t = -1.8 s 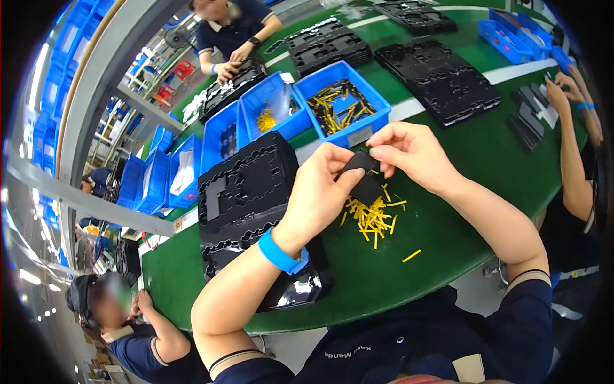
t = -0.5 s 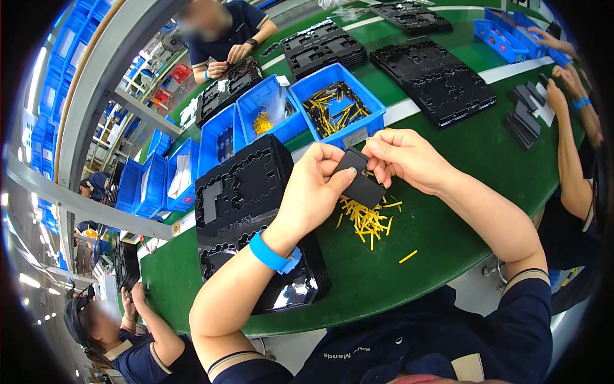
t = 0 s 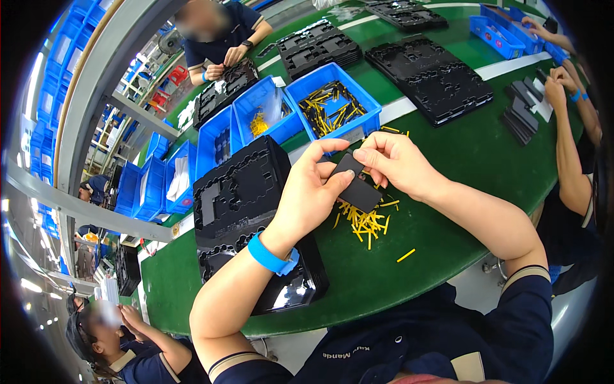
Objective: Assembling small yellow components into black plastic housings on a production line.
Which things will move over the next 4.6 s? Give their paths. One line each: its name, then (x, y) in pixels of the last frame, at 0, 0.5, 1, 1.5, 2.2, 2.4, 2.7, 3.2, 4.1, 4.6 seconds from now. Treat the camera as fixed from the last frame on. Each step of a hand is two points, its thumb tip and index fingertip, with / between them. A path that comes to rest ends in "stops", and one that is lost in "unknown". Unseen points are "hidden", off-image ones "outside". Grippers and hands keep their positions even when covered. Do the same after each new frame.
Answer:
black L-shaped plastic housing: (355, 183) (242, 177) (246, 174) (246, 178) (247, 184) stops
stack of black plastic housings: (520, 122) (520, 122) (520, 122) (520, 122) (520, 122) (520, 122) (520, 122) (519, 130) (427, 240) (415, 260)
thin yellow-backed strip: hidden (367, 139) (372, 137) (377, 153) (363, 174) hidden hidden hidden hidden hidden
left hand: (350, 174)/(344, 151) (238, 170)/(241, 150) (247, 164)/(242, 157) (265, 169)/(257, 165) (355, 185)/(353, 187) (348, 195)/(339, 200) (365, 203)/(354, 201) (361, 218)/(354, 206) (398, 267)/(382, 228) (402, 263)/(390, 224)
right hand: (355, 153)/(364, 165) (379, 143)/(375, 136) (384, 139)/(380, 132) (383, 155)/(385, 146) (371, 172)/(373, 175) (409, 107)/(399, 96) (528, 97)/(525, 96) (522, 110)/(518, 108) (434, 220)/(430, 220) (428, 212)/(422, 211)

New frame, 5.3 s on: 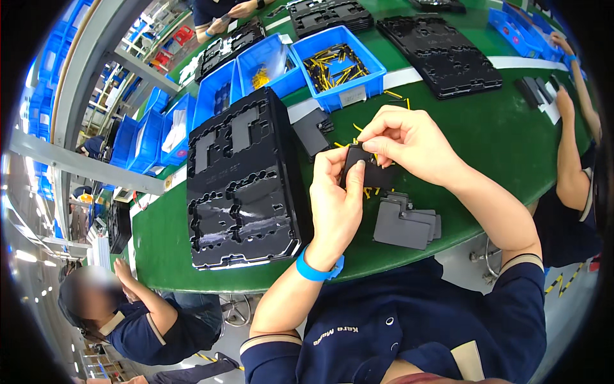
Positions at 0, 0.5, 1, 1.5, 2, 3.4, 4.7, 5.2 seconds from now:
black L-shaped plastic housing: (369, 170) (371, 168) (372, 163) (383, 150) (373, 149) (383, 164) (207, 217) (220, 203)
thin yellow-backed strip: (393, 94) (393, 94) (393, 94) hidden hidden hidden (393, 95) (403, 108)
left hand: (360, 162)/(351, 153) (363, 163)/(355, 151) (365, 152)/(356, 129) (373, 135)/(364, 112) (362, 135)/(356, 111) (372, 146)/(368, 118) (204, 214)/(195, 197) (384, 254)/(389, 191)
right hand: (368, 145)/(366, 146) (367, 145)/(366, 143) (369, 119)/(372, 137) (375, 114)/(385, 125) (377, 114)/(377, 125) (393, 136)/(386, 134) (410, 100)/(405, 94) (411, 112)/(409, 110)

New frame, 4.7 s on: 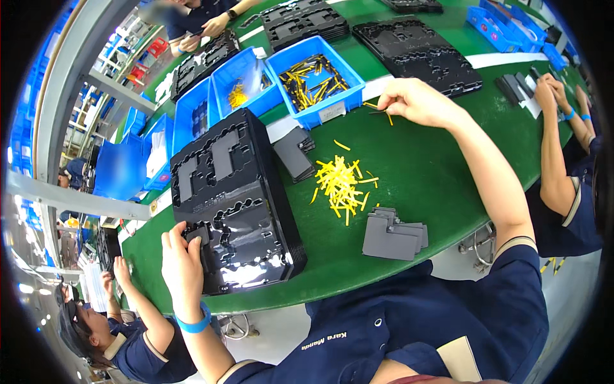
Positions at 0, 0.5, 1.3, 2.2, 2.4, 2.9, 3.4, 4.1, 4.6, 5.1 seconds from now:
black L-shaped plastic housing: hidden (381, 236) (349, 177) (346, 174) (349, 171) (354, 174) (356, 174) (350, 173) (351, 176) (367, 187)
thin yellow-backed strip: (372, 107) (383, 119) hidden (356, 168) hidden hidden hidden hidden hidden hidden
left hand: (195, 240)/(184, 225) (373, 266)/(373, 207) (329, 177)/(313, 147) (345, 173)/(344, 171) (343, 171)/(344, 156) (351, 174)/(339, 161) (352, 173)/(339, 155) (340, 165)/(329, 141) (345, 170)/(338, 146) (355, 176)/(349, 145)
right hand: (390, 111)/(384, 106) (391, 123)/(388, 121) (360, 147)/(358, 147) (368, 163)/(369, 160) (375, 124)/(370, 122) (355, 153)/(352, 153) (355, 152)/(355, 155) (355, 135)/(352, 152) (355, 148)/(359, 157) (371, 158)/(367, 148)

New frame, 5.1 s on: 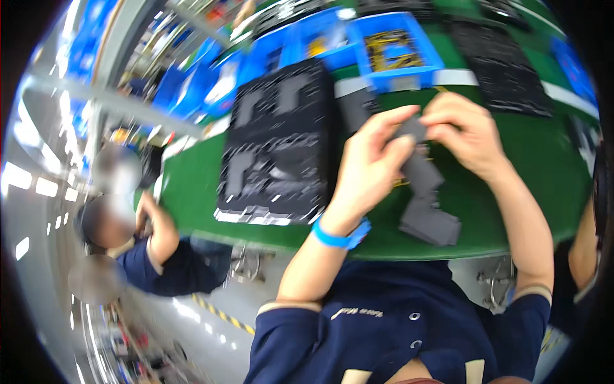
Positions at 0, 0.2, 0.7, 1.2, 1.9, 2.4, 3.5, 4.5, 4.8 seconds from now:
black L-shaped plastic housing: (291, 91) (291, 91) (291, 91) (291, 91) (291, 91) (269, 130) (248, 129) hidden hidden
black L-shaped plastic housing: (238, 171) (238, 171) (238, 171) (238, 171) (238, 171) (238, 224) (216, 228) hidden hidden
black L-shaped plastic housing: (416, 158) (365, 161) (293, 162) (281, 170) (288, 165) (287, 210) (269, 205) hidden hidden
stack of black plastic trays: (280, 142) (280, 142) (280, 142) (280, 142) (282, 142) (276, 180) (258, 190) outside outside
left hand: (408, 144)/(410, 113) (356, 147)/(358, 110) (296, 144)/(285, 136) (286, 153)/(271, 136) (230, 202)/(239, 184) (242, 260)/(231, 242) (213, 263)/(230, 252) outside outside
right hand: (428, 132)/(427, 121) (435, 122)/(426, 108) (436, 118)/(427, 118) (385, 143)/(382, 138) (302, 181)/(319, 146) (308, 241)/(323, 184) (302, 230)/(305, 179) outside outside

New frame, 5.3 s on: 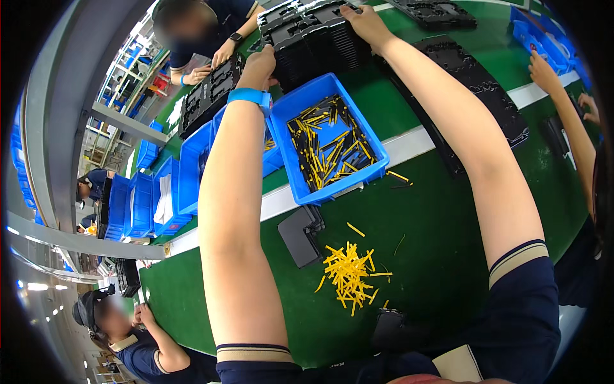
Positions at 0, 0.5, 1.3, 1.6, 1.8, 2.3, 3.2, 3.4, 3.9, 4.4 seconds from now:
black plastic tray: (460, 101) (460, 101) (453, 90) (308, 298) (377, 309) (258, 350) (155, 355) (155, 355) (248, 280) (247, 276)
left hand: (271, 46)/(271, 59) (277, 39)/(265, 55) (244, 302)/(243, 280) (221, 299)/(225, 274) (258, 318)/(262, 290) outside outside outside/(179, 379) (278, 330)/(280, 293) (318, 339)/(324, 312)
right hand: (338, 9)/outside (347, 11)/(359, 7) (495, 139)/(486, 102) (387, 295)/(374, 299) (391, 264)/(384, 224) (420, 267)/(417, 238) (258, 363)/(260, 359) (274, 353)/(267, 340) (417, 209)/(422, 194) (411, 173)/(412, 167)

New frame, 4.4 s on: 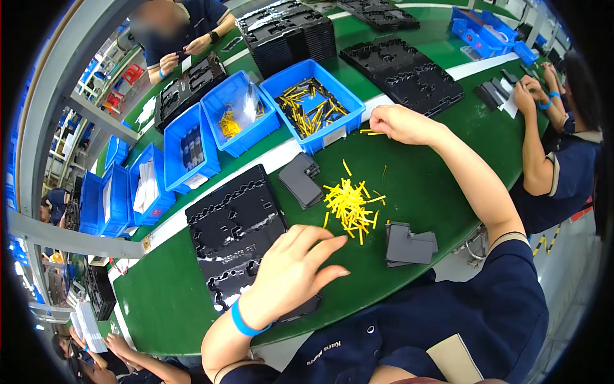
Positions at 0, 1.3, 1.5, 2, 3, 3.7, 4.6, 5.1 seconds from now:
black L-shaped plastic housing: (408, 247) (351, 197) (350, 194) (349, 196) (354, 198) (353, 197) (268, 187) (247, 209)
thin yellow-backed strip: (366, 131) (363, 185) (358, 188) (343, 156) (330, 153) stops
left hand: (338, 274)/(340, 237) (348, 192)/(351, 184) (351, 191)/(350, 188) (343, 193)/(339, 170) (349, 194)/(341, 181) (344, 190)/(339, 167) (250, 175)/(253, 148) (242, 197)/(235, 194)
right hand: (377, 129)/(377, 125) (368, 173)/(365, 168) (367, 188)/(371, 181) (362, 154)/(354, 148) (351, 177)/(347, 175) (349, 159)/(356, 176) (370, 136)/(371, 130) (374, 128)/(379, 125)

